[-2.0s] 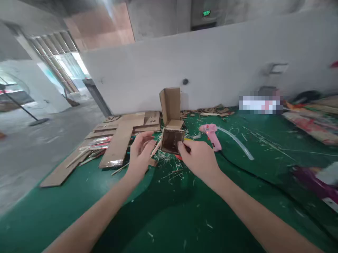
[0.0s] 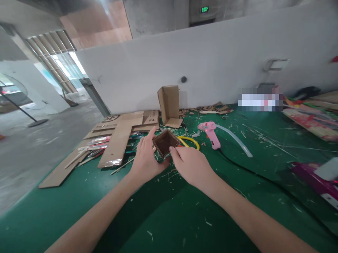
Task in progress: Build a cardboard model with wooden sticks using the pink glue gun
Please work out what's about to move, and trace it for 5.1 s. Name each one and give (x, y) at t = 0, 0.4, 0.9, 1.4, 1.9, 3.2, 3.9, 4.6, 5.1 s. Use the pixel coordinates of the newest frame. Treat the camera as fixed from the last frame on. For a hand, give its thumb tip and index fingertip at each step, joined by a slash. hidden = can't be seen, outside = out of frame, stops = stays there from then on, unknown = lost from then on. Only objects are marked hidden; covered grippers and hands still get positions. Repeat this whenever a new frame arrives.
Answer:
small open cardboard box: (167, 144) (163, 143) (159, 140) (160, 141) (162, 143) (168, 151) stops
pink glue gun: (210, 131) (210, 131) (210, 131) (210, 130) (201, 141) (177, 129) (175, 126) (173, 123) (169, 130)
left hand: (168, 156)/(156, 127) (162, 152)/(152, 125) (158, 149)/(149, 123) (160, 151)/(150, 122) (159, 152)/(153, 122) (163, 160)/(155, 124) stops
right hand: (172, 148)/(178, 164) (173, 154)/(178, 168) (210, 156)/(222, 167) (209, 136)/(209, 136) (195, 150)/(198, 157) (183, 144)/(190, 146) unknown

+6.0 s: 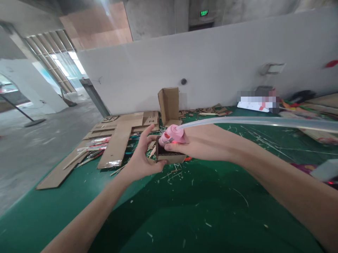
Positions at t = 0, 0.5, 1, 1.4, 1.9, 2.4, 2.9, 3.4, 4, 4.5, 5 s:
small open cardboard box: (170, 154) (169, 152) (167, 151) (167, 150) (169, 150) (168, 152) (166, 151) (163, 150) (160, 152) (163, 151) (163, 152)
pink glue gun: (173, 136) (173, 131) (171, 133) (172, 133) (177, 133) (172, 136) (173, 138) (171, 137) (166, 144) (171, 135) (172, 139)
left hand: (164, 163)/(154, 126) (165, 161)/(153, 125) (165, 161)/(153, 126) (164, 159)/(152, 125) (164, 161)/(155, 127) (164, 161)/(158, 129) (165, 160)/(161, 131) (164, 160)/(155, 127) (164, 160)/(157, 127) (164, 158)/(154, 127) (165, 160)/(158, 127)
right hand: (168, 144)/(174, 151) (165, 140)/(176, 146) (162, 138)/(170, 144) (162, 136)/(171, 142) (170, 137)/(180, 145) (165, 140)/(172, 147) (168, 144)/(180, 147) (167, 143)/(182, 149) (167, 146)/(180, 153) (166, 142)/(174, 146) (167, 145)/(179, 147)

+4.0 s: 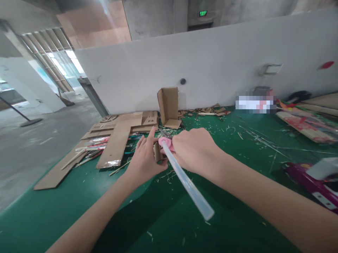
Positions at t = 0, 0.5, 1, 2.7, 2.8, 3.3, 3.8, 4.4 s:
small open cardboard box: (160, 152) (162, 150) (163, 151) (164, 146) (165, 147) (167, 149) stops
pink glue gun: (166, 144) (171, 135) (171, 138) hidden (184, 131) (178, 133) (175, 139) (175, 140)
right hand: (167, 145)/(179, 153) (166, 141)/(174, 145) (167, 145)/(178, 147) unknown

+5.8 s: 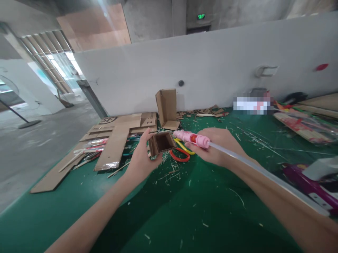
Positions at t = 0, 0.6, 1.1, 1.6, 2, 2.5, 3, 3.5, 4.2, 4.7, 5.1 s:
small open cardboard box: (162, 143) (163, 143) (164, 144) (163, 144) (164, 144) (165, 144) (166, 147) (165, 145) (171, 150) (170, 152) (171, 146)
pink glue gun: (193, 139) (203, 143) (205, 141) (220, 129) (217, 131) (217, 131) (219, 133) stops
left hand: (160, 153)/(152, 128) (160, 154)/(152, 128) (160, 153)/(152, 128) (161, 154)/(152, 128) (162, 154)/(153, 129) (163, 156)/(150, 129) (162, 160)/(148, 133) (162, 157)/(148, 132) (165, 161)/(161, 136) (165, 163)/(165, 141) (165, 158)/(163, 138)
right hand: (187, 142)/(201, 149) (201, 145)/(204, 139) (201, 143)/(207, 144) (215, 126)/(223, 139) (209, 129)/(211, 136) (211, 138)/(226, 152) (202, 162)/(216, 169) (175, 154)/(173, 137) (179, 151)/(175, 143) (180, 152)/(175, 145) (180, 149)/(179, 144)

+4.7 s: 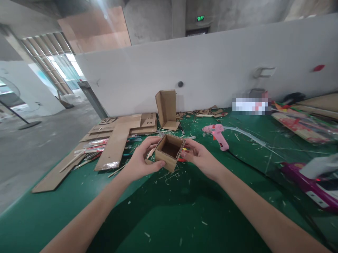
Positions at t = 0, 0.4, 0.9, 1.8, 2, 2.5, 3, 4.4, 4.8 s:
small open cardboard box: (170, 152) (171, 146) (168, 149) (137, 132) (137, 131) (133, 128) (137, 129) (135, 131) (147, 134)
short thin wooden stick: hidden hidden hidden hidden hidden hidden (152, 129) (269, 114) (167, 144)
left hand: (165, 162)/(164, 140) (164, 158)/(162, 138) (168, 162)/(162, 138) (136, 134)/(126, 125) (136, 133)/(124, 123) (131, 132)/(120, 124) (141, 136)/(121, 121) (137, 134)/(122, 123) (145, 136)/(134, 124)
right hand: (179, 151)/(174, 144) (179, 148)/(178, 143) (175, 154)/(176, 149) (184, 156)/(174, 150) (174, 154)/(167, 150) (151, 145)/(147, 143) (156, 139)/(154, 138) (314, 74)/(269, 67) (162, 146)/(164, 142)

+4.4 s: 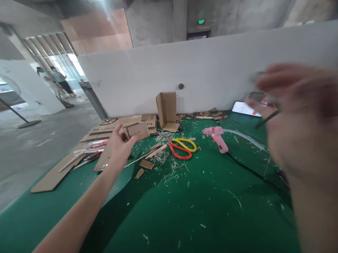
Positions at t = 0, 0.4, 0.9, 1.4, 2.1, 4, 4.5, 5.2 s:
small open cardboard box: (136, 132) (147, 135) (147, 134) (156, 140) (154, 139) (173, 150) (173, 149) (175, 142)
short thin wooden stick: (267, 119) (167, 145) (164, 185) (162, 156) (159, 160) hidden hidden hidden
left hand: (137, 135)/(122, 124) (145, 138)/(135, 126) (145, 137)/(138, 130) (154, 142)/(146, 134) (150, 139)/(153, 133) unknown
right hand: (310, 82)/(267, 74) (162, 148)/(164, 144) (155, 187)/(153, 179) (163, 155)/(161, 160) (157, 161)/(159, 157) (174, 155)/(185, 126) (175, 154)/(187, 126) (175, 148)/(191, 129)

